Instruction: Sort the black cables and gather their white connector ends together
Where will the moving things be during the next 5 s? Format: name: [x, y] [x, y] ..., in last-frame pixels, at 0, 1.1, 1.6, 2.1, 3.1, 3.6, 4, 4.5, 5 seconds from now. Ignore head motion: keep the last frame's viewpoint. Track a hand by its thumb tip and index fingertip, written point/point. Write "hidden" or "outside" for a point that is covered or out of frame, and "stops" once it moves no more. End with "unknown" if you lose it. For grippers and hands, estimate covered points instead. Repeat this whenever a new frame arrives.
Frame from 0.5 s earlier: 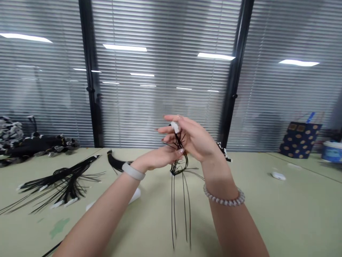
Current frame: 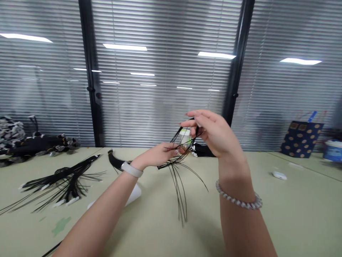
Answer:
black cable bundle with white connectors: [178, 157] [177, 178] [182, 170] [184, 160] [194, 170] [182, 165] [173, 181] [212, 185] [206, 181]
right hand: [193, 113]/[186, 116] [192, 167]/[152, 143] [192, 119]/[183, 111] [211, 107]/[206, 104] [203, 107]/[197, 104] [188, 145]/[191, 98] [188, 175]/[233, 80] [268, 98]/[276, 75] [252, 117]/[259, 79]

